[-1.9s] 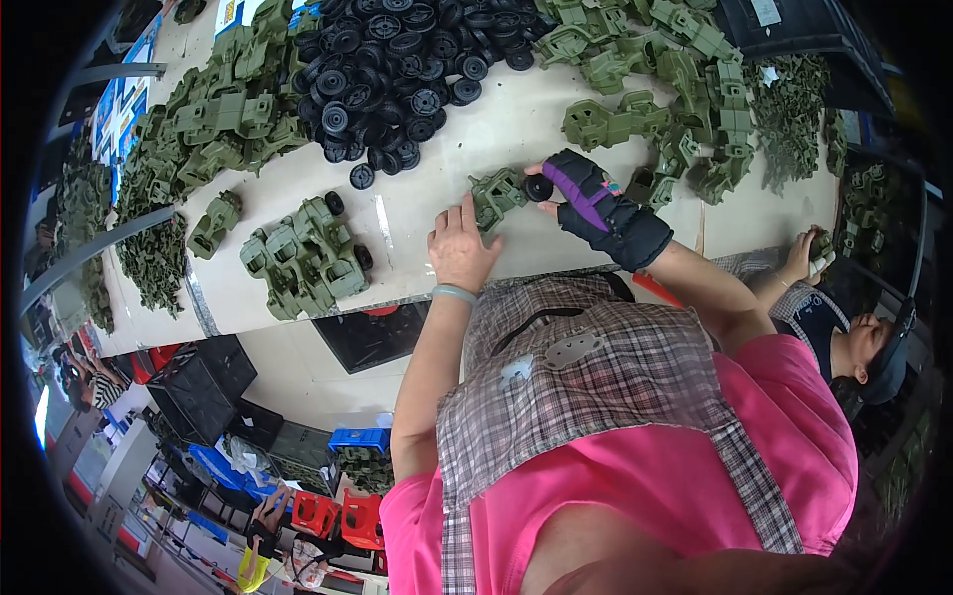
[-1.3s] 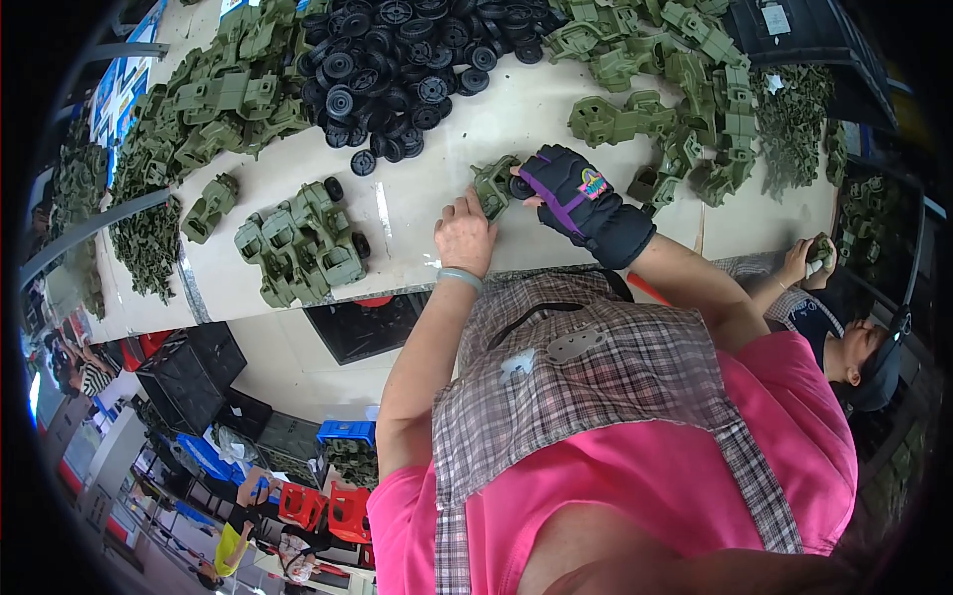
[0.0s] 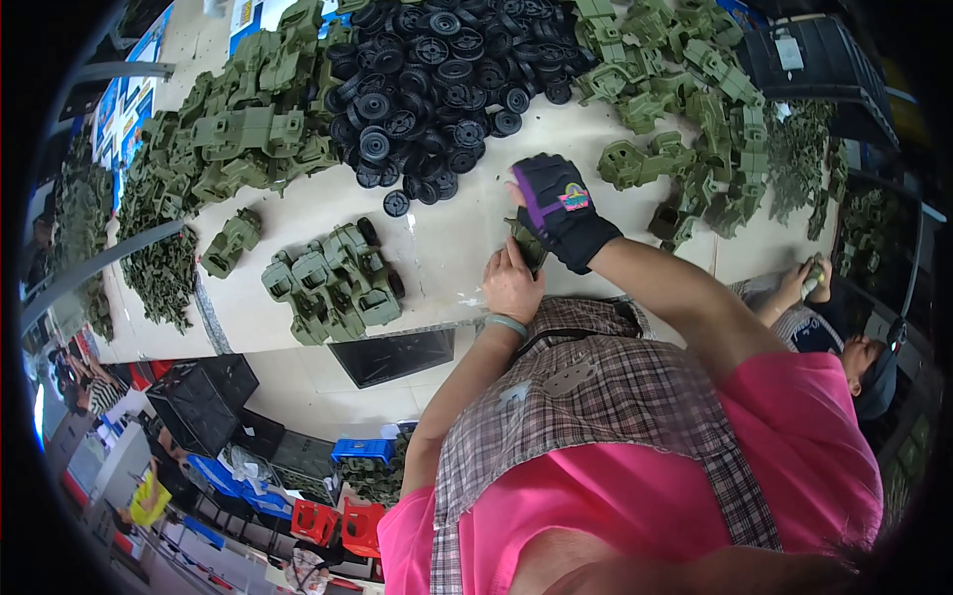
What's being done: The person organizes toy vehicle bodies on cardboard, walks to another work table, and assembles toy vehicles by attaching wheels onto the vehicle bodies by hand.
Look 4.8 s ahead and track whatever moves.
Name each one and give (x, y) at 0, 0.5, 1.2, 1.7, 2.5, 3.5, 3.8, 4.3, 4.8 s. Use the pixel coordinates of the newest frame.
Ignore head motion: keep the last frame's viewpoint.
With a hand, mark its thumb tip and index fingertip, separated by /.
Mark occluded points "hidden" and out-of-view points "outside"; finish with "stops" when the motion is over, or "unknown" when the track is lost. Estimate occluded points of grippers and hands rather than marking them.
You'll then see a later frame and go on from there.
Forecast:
green toy vehicle body: (526, 238) (514, 228) (531, 232) (532, 238) (524, 262) (521, 266) (517, 266) (490, 278) (504, 254)
black toy wheel: hidden (494, 198) (481, 177) (465, 238) hidden hidden hidden hidden hidden
black toy wheel: hidden hidden (567, 204) (560, 224) (547, 260) hidden hidden hidden hidden
black toy wheel: hidden hidden hidden hidden hidden hidden hidden (468, 170) (575, 225)
left hand: (534, 268)/(506, 238) (535, 232)/(492, 229) (513, 235)/(521, 213) (502, 249)/(497, 218) (509, 281)/(498, 252) (518, 282)/(508, 252) (517, 281)/(506, 254) (484, 295)/(468, 259) (495, 261)/(498, 241)
right hand: (508, 201)/(515, 188) (502, 145)/(458, 137) (571, 200)/(561, 183) (594, 238)/(585, 225) (563, 267)/(543, 250) (527, 247)/(525, 224) (521, 251)/(515, 234) (499, 207)/(505, 182) (570, 228)/(567, 231)

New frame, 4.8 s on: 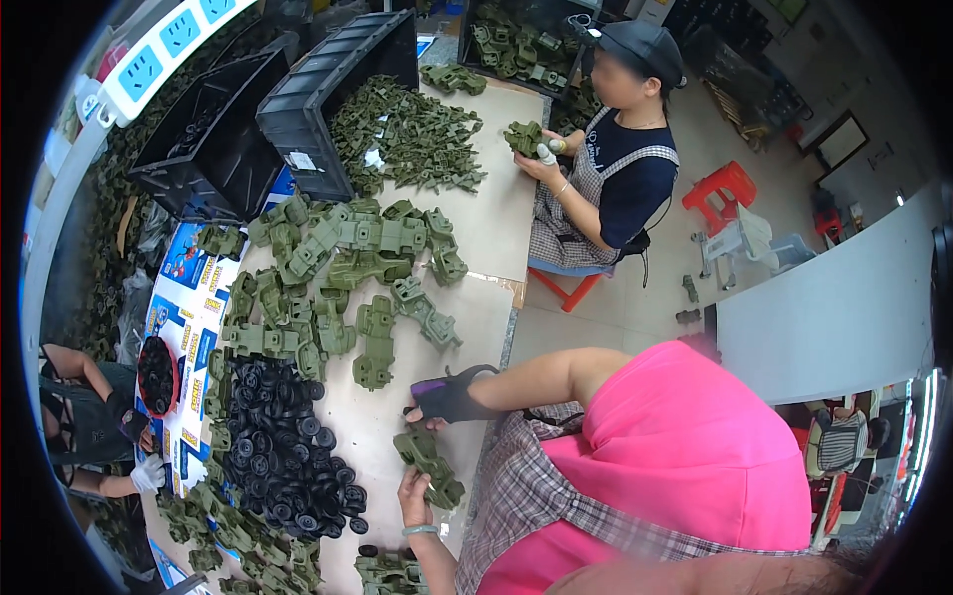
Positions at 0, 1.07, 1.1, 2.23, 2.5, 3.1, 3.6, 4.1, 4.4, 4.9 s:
green toy vehicle body: (427, 466) (420, 446) (419, 446) (429, 451) (431, 452) (415, 436) (423, 454) (422, 456) (430, 451) (424, 483)
black toy wheel: (411, 414) (408, 443) (406, 443) hidden hidden (413, 419) hidden hidden hidden (399, 484)
left hand: (428, 475)/(419, 463) (449, 460)/(413, 459) (449, 459)/(413, 459) (454, 443)/(422, 442) (452, 445)/(423, 445) (444, 447)/(414, 452) (452, 449)/(417, 452) (454, 451)/(416, 455) (453, 452)/(418, 459) (444, 490)/(412, 503)
right hand: (408, 421)/(417, 419) (426, 443)/(400, 441) (426, 442)/(399, 440) (407, 465)/(398, 466) (396, 462)/(387, 456) (356, 416)/(356, 413) (391, 460)/(375, 462) (382, 455)/(368, 454) (371, 460)/(359, 451) (374, 450)/(358, 438)

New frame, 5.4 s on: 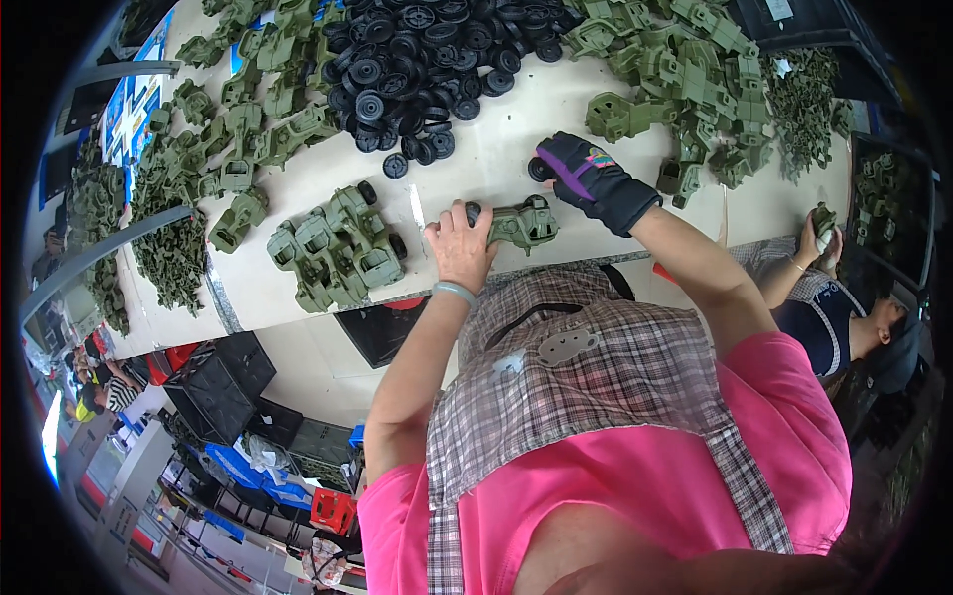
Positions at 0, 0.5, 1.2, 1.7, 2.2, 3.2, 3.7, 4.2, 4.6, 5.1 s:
green toy vehicle body: (509, 226) (508, 226) (505, 228) (506, 220) (436, 222) (406, 229) stops
green toy vehicle body: (627, 116) (627, 116) (627, 116) (627, 116) (627, 116) (566, 153) (532, 175) (544, 190) (549, 185) (548, 198)
black toy wheel: (539, 168) (536, 215) (529, 195) (524, 183) hidden hidden hidden hidden hidden hidden
black toy wheel: hidden hidden hidden hidden hidden hidden hidden (493, 84) (522, 85) (593, 187)
left hand: (491, 247)/(488, 205) (492, 244)/(482, 208) (501, 239)/(493, 210) (505, 238)/(468, 210) (454, 273)/(408, 246) (381, 268)/(363, 246) (488, 229)/(473, 203) (528, 232)/(503, 186) (540, 227)/(529, 182) (540, 230)/(522, 192)
right hand: (553, 183)/(544, 158) (560, 224)/(531, 202) (518, 209)/(508, 191) (512, 157)/(508, 140) (463, 223)/(485, 174) (575, 149)/(551, 109) (525, 234)/(513, 188) (511, 81)/(513, 53) (527, 95)/(531, 71) (591, 207)/(591, 174)

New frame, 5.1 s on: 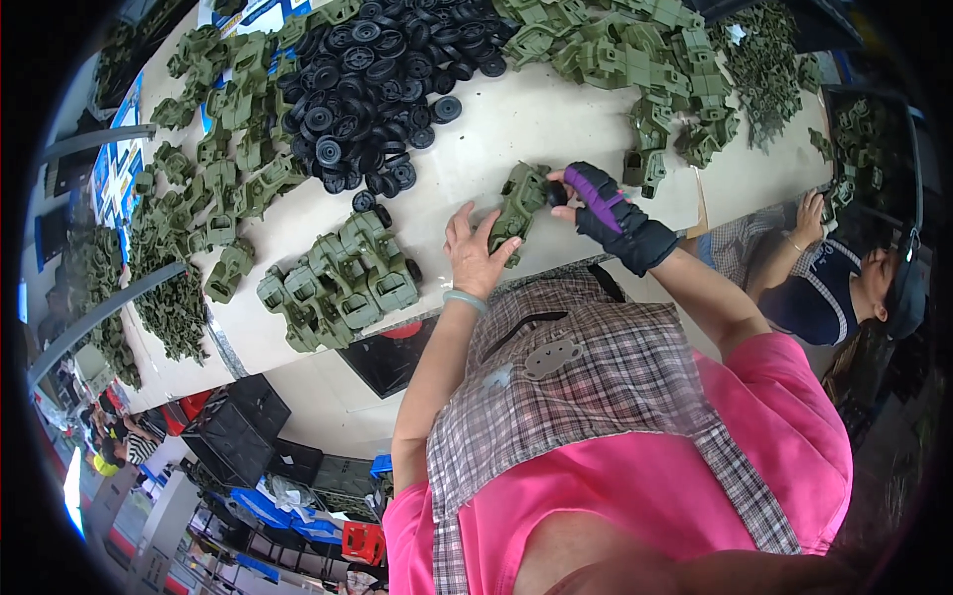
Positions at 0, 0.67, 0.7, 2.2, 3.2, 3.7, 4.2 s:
green toy vehicle body: (515, 211) (516, 207) (516, 207) (515, 217) (493, 228) (500, 234) (502, 238)
black toy wheel: (555, 193) (532, 194) (533, 194) hidden (455, 207) (461, 227) (469, 231)
left hand: (513, 244)/(490, 209) (531, 244)/(494, 205) (531, 244)/(493, 205) (533, 246)/(492, 209) (471, 241)/(474, 194) (483, 254)/(474, 214) (481, 246)/(483, 223)
right hand: (557, 213)/(552, 180) (542, 209)/(523, 179) (542, 210)/(523, 179) (489, 152)/(494, 137) (543, 235)/(520, 210) (529, 223)/(519, 198) (503, 219)/(495, 196)

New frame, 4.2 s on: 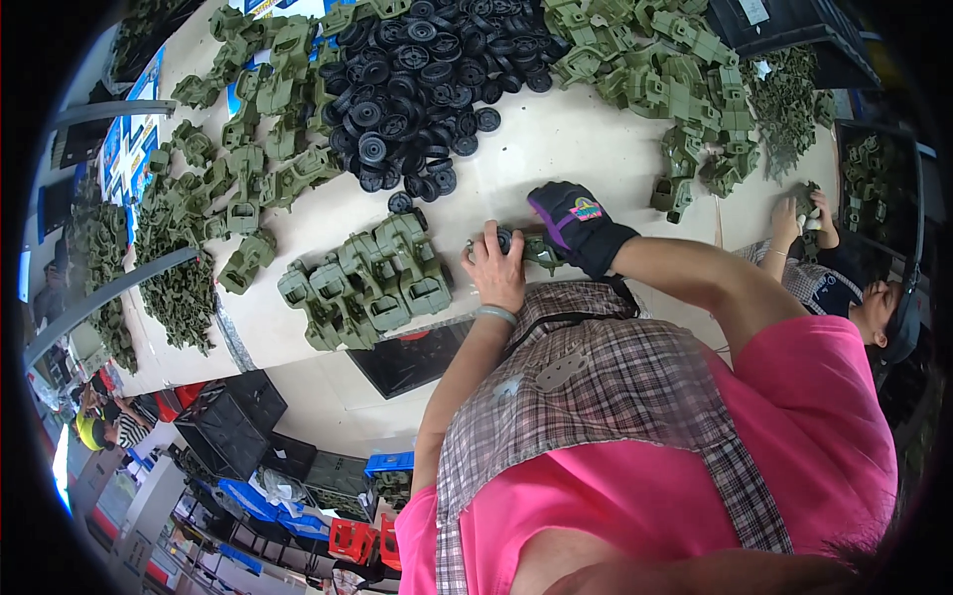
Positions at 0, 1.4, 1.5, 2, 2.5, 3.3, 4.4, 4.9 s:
green toy vehicle body: (536, 250) (537, 240) (541, 244) (529, 220) (537, 218) (541, 238) (521, 236) (532, 244)
black toy wheel: hidden (573, 164) (571, 160) (584, 177) (572, 197) hidden (503, 202) (506, 205)
black toy wheel: hidden hidden hidden hidden hidden hidden (462, 128) (563, 181)
left hand: (512, 255)/(516, 233) (510, 234)/(496, 214) (533, 267)/(526, 238) (525, 243)/(512, 211) (534, 243)/(520, 223) (553, 248)/(525, 225) (548, 247)/(516, 245) (496, 238)/(529, 203)
right hand: (540, 232)/(533, 209) (581, 169)/(581, 147) (582, 172)/(580, 145) (588, 194)/(584, 168) (580, 215)/(565, 184) (534, 215)/(529, 202) (475, 144)/(482, 117) (566, 182)/(562, 169)

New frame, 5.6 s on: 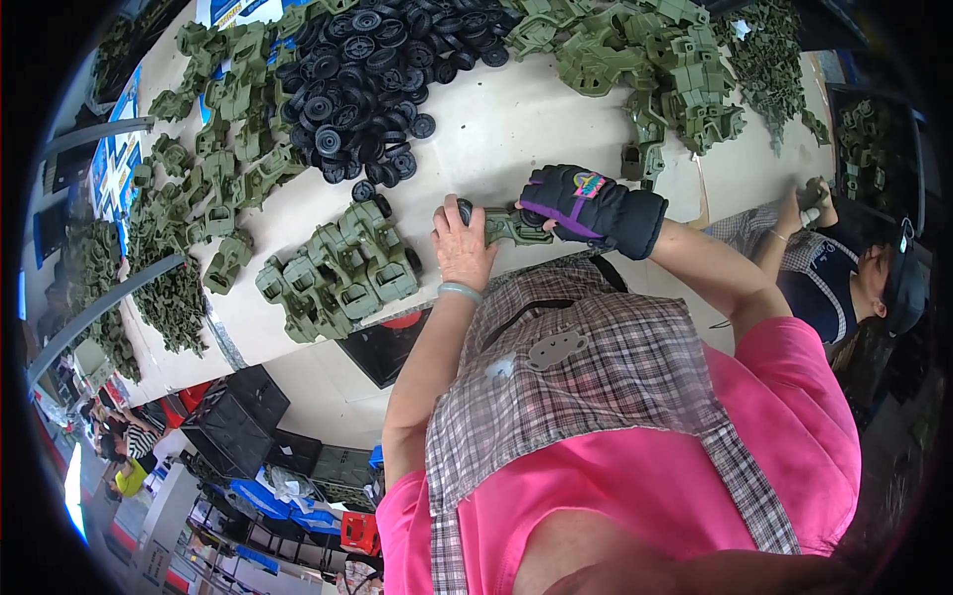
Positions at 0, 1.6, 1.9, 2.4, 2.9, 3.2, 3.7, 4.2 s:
green toy vehicle body: (506, 225) (491, 223) (449, 222) (423, 240) (416, 234) stops
green toy vehicle body: hidden hidden hidden hidden (588, 72) (556, 105) (490, 216) (509, 219)
left hand: (491, 246)/(478, 211) (497, 245)/(463, 236) (445, 266)/(441, 258) (435, 299)/(437, 279) (444, 295)/(454, 284) (486, 255)/(503, 244) (493, 233)/(469, 191) (506, 233)/(487, 198)
right hand: (547, 228)/(524, 201) (505, 138)/(496, 134) (471, 213)/(467, 173) (463, 249)/(450, 207) (594, 94)/(570, 51) (572, 162)/(539, 126) (502, 54)/(486, 27) (477, 47)/(458, 31)

